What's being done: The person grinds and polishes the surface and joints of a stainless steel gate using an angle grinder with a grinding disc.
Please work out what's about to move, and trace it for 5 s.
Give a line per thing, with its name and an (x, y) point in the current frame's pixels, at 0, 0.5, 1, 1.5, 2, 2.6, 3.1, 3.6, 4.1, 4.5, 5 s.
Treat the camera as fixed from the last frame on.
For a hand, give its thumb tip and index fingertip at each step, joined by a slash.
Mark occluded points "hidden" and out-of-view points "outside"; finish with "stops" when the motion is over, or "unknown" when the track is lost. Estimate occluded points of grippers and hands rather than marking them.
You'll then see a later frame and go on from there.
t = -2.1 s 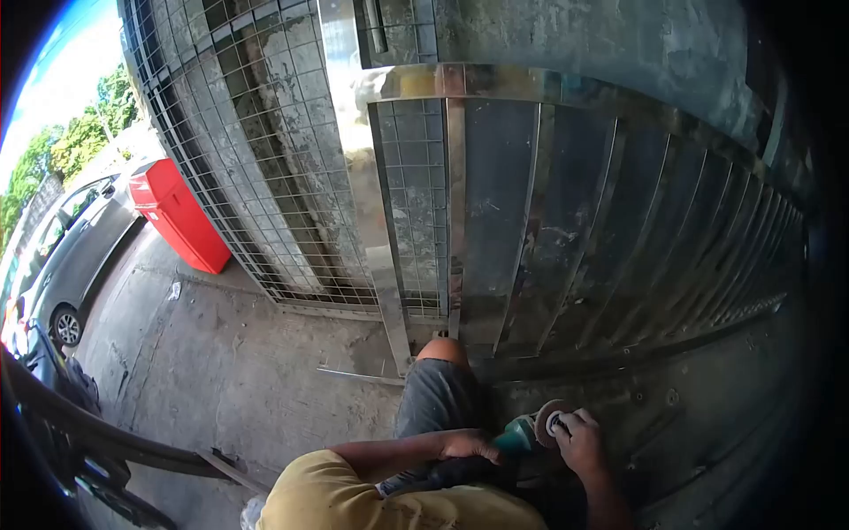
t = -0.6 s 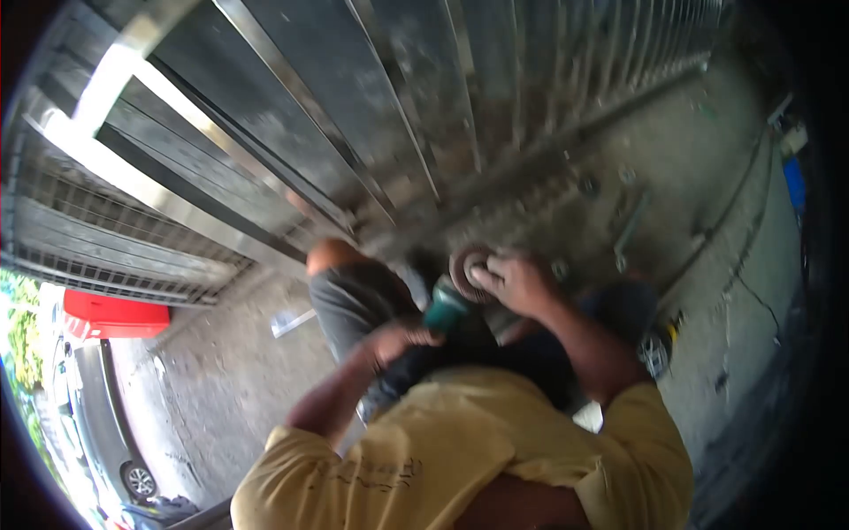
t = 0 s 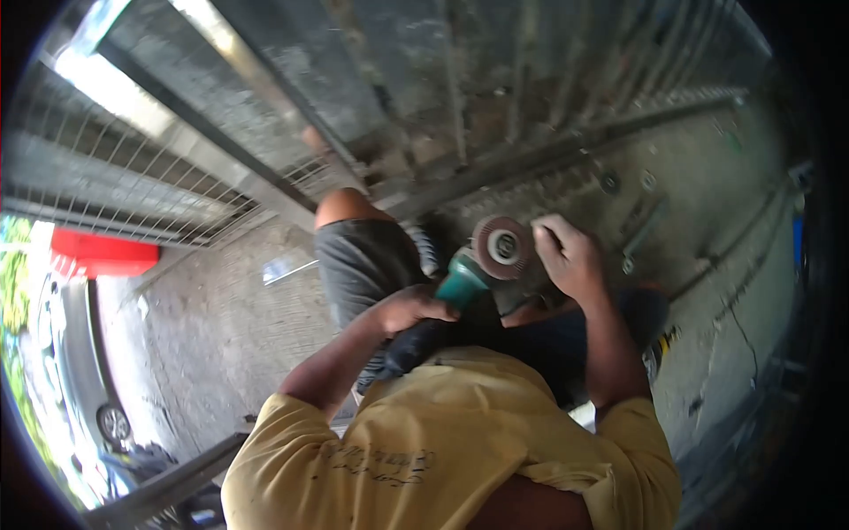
green angle grinder with flap disc: (462, 285) (455, 293) (580, 229) (658, 223) (646, 179) (552, 220) (316, 226) (198, 260) (259, 344) (336, 352) (346, 360)
small thin metal pin: hidden hidden hidden hidden (539, 233) (535, 194) (257, 250) (281, 284) (296, 304) (305, 314) (328, 303)
left hand: (455, 315)/(459, 305) (465, 298)/(459, 247) (603, 236)/(583, 146) (515, 243)/(512, 242) (536, 238)/(538, 238) (513, 212)/(536, 186) (274, 251)/(239, 235) (229, 281)/(149, 270) (208, 323)/(234, 255) (312, 319)/(346, 323) (325, 314)/(351, 300)
right hand: (533, 238)/(536, 214) (488, 276)/(515, 208) (660, 169)/(655, 141) (700, 221)/(688, 199) (677, 177)/(662, 163) (620, 161)/(603, 123) (358, 113)/(318, 92) (176, 158)/(186, 146) (214, 333)/(152, 281) (357, 325)/(354, 293) (348, 313)/(337, 270)

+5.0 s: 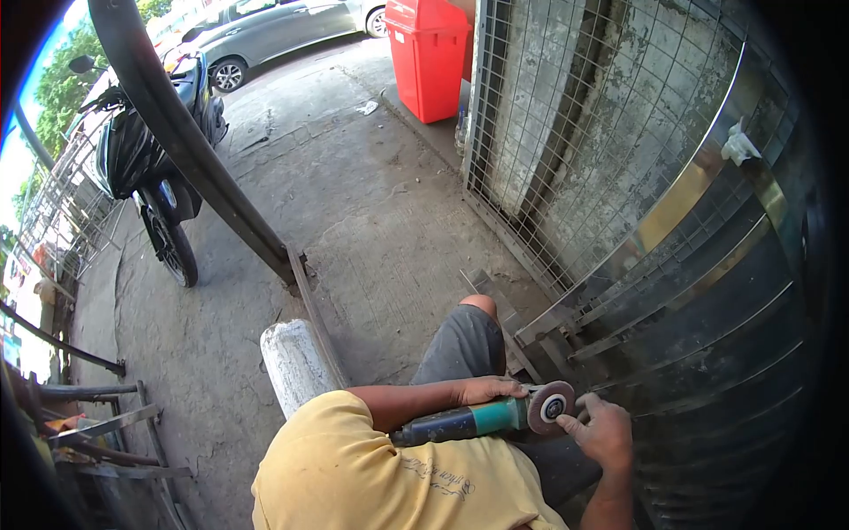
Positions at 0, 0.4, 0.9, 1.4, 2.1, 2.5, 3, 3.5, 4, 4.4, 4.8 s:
green angle grinder with flap disc: (491, 419) (489, 415) (488, 419) (504, 368) (547, 367) (606, 358) (659, 304) (658, 298) (712, 265) (697, 274) (705, 284)
small thin metal pin: (529, 387) hidden hidden hidden (558, 317) (458, 261) hidden hidden hidden hidden hidden
left hand: (524, 391)/(532, 402) (522, 391)/(530, 404) (522, 400)/(524, 398) (531, 350)/(502, 309) (558, 325)/(559, 306) (447, 256)/(448, 267) (580, 377)/(590, 321) (633, 378)/(627, 324) (674, 342)/(696, 258) (662, 361)/(668, 245) (669, 356)/(688, 287)
right hand: (559, 426)/(580, 404) (549, 433)/(572, 419) (535, 421)/(567, 389) (571, 318)/(571, 310) (545, 377)/(535, 355) (606, 378)/(599, 338) (649, 313)/(667, 291) (668, 308)/(688, 259) (724, 268)/(740, 248) (683, 328)/(689, 268) (707, 298)/(742, 263)

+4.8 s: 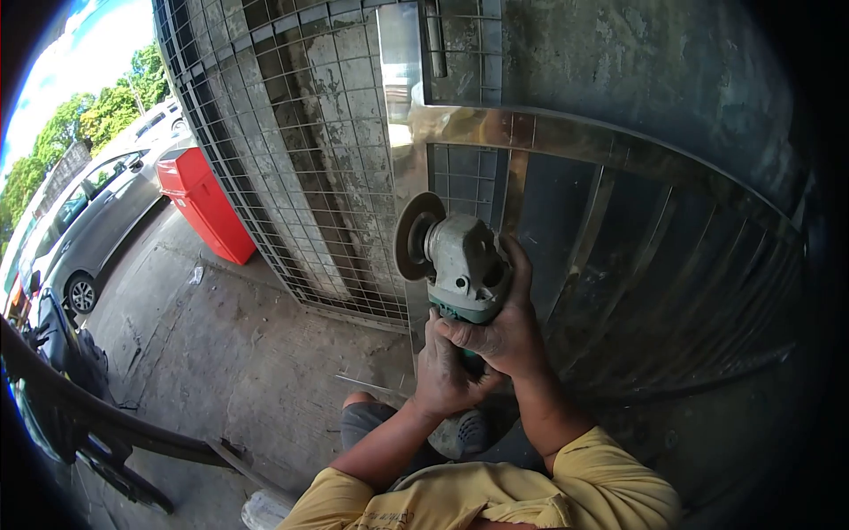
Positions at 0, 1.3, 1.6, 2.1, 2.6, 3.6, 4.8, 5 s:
green angle grinder with flap disc: (466, 294) (441, 220) (434, 214) (435, 210) (440, 213) (431, 202) (434, 187) (433, 196)
left hand: (496, 361)/(456, 305) (454, 392)/(453, 392) (459, 395)/(458, 401) stops
right hand: (446, 330)/(499, 236) (416, 228)/(455, 150) (409, 225)/(451, 146) (407, 217)/(456, 140) (412, 217)/(455, 145) (401, 206)/(448, 134) (396, 190)/(455, 118) (397, 197)/(454, 120)

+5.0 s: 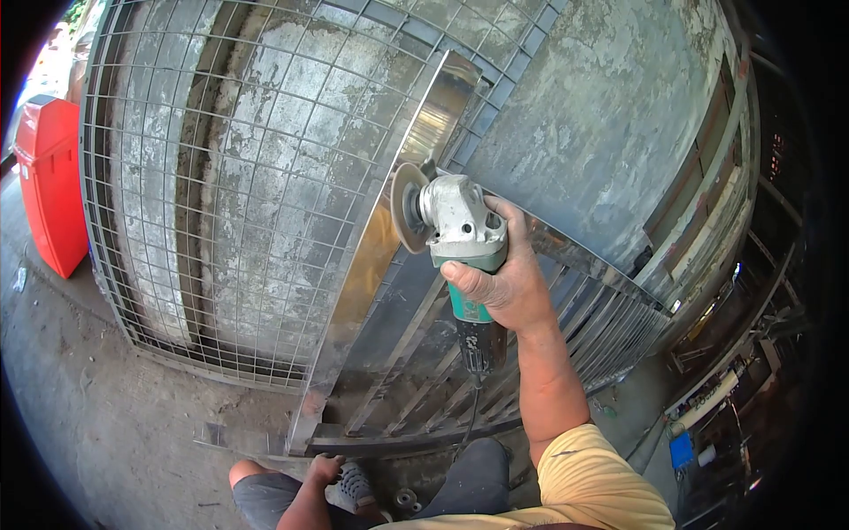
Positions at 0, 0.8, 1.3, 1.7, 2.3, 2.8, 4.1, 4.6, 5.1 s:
green angle grinder with flap disc: (468, 269) (478, 246) (473, 254) (497, 240) (487, 253) (473, 259) (459, 289) (462, 276) (452, 333)
left hand: (343, 458)/(340, 460) (343, 457)/(340, 461) (343, 456)/(341, 461) (343, 457)/(341, 462) (341, 457)/(339, 463) (340, 456)/(339, 464) (340, 456)/(339, 462) (339, 458)/(338, 463) (343, 445)/(337, 438)
right hand: (451, 267)/(484, 198) (463, 241)/(494, 182) (455, 254)/(489, 188) (476, 235)/(512, 178) (461, 257)/(501, 185) (450, 270)/(485, 193) (438, 303)/(469, 226) (442, 286)/(473, 212) (431, 349)/(460, 275)

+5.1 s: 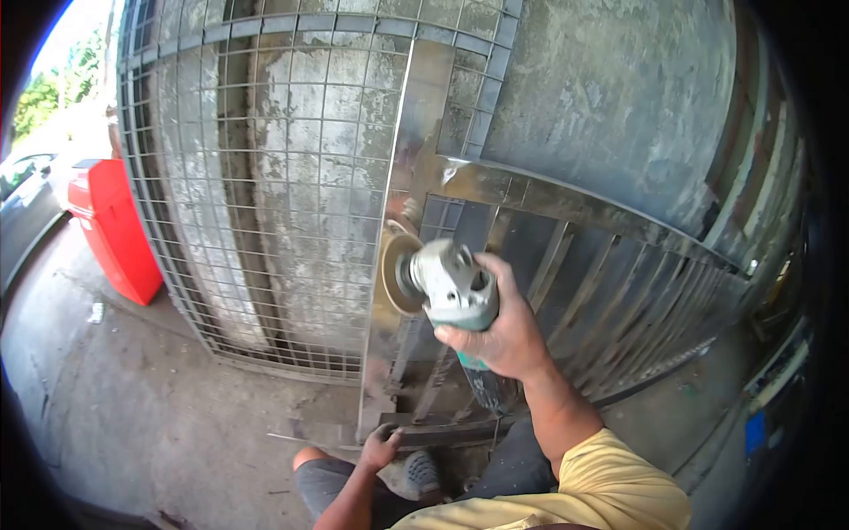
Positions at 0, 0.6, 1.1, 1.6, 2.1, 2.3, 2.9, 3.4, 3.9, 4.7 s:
green angle grinder with flap disc: (466, 318) (466, 374) (466, 340) (448, 296) (445, 272) (442, 266) (434, 262) (441, 254) stops
left hand: (402, 432)/(398, 425) (497, 446)/(436, 396) (498, 413)/(426, 354) (493, 381)/(388, 299) (494, 362)/(384, 276) (495, 352)/(379, 268) (486, 347)/(372, 265) (491, 339)/(373, 259) (490, 340)/(378, 253) (490, 342)/(384, 242)
right hand: (441, 335)/(476, 258) (484, 412)/(465, 355) (474, 383)/(448, 339) (451, 346)/(438, 288) (457, 306)/(436, 268) (459, 295)/(436, 260) (453, 291)/(429, 254) (460, 282)/(438, 244) (464, 280)/(436, 243) (450, 286)/(439, 241)

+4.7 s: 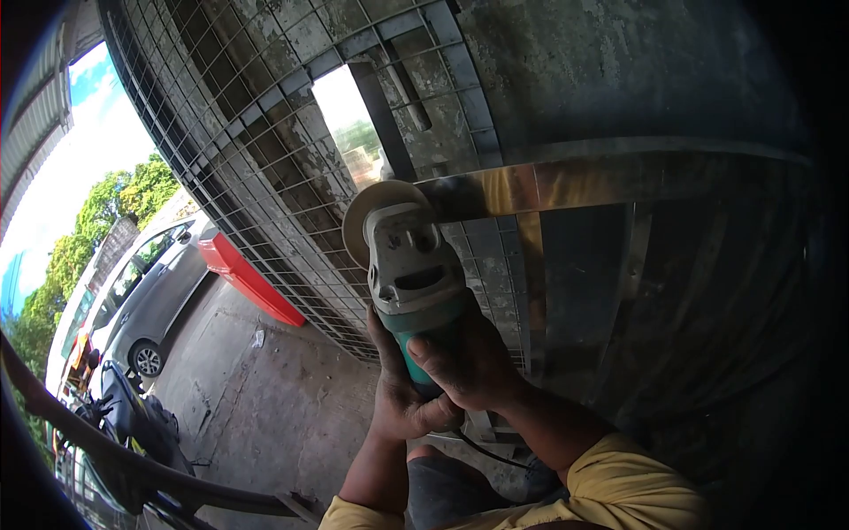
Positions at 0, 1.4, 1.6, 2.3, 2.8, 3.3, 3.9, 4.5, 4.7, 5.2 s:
green angle grinder with flap disc: (419, 306) (443, 302) (428, 305) (436, 303) (421, 309) (415, 319) (423, 317) (418, 294) (423, 321) (418, 314)
left hand: (466, 408)/(363, 302) (470, 408)/(376, 290) (464, 412)/(370, 300) (472, 408)/(373, 297) (470, 404)/(364, 315) (476, 405)/(370, 331) (482, 403)/(380, 332) (487, 392)/(381, 313) (491, 407)/(387, 336) (486, 400)/(371, 330)
right hand: (410, 350)/(429, 285) (418, 348)/(439, 286) (412, 351)/(435, 284) (417, 346)/(434, 289) (414, 352)/(427, 299) (416, 360)/(428, 302) (421, 360)/(432, 298) (418, 338)/(432, 281) (423, 362)/(433, 308) (417, 354)/(425, 299)

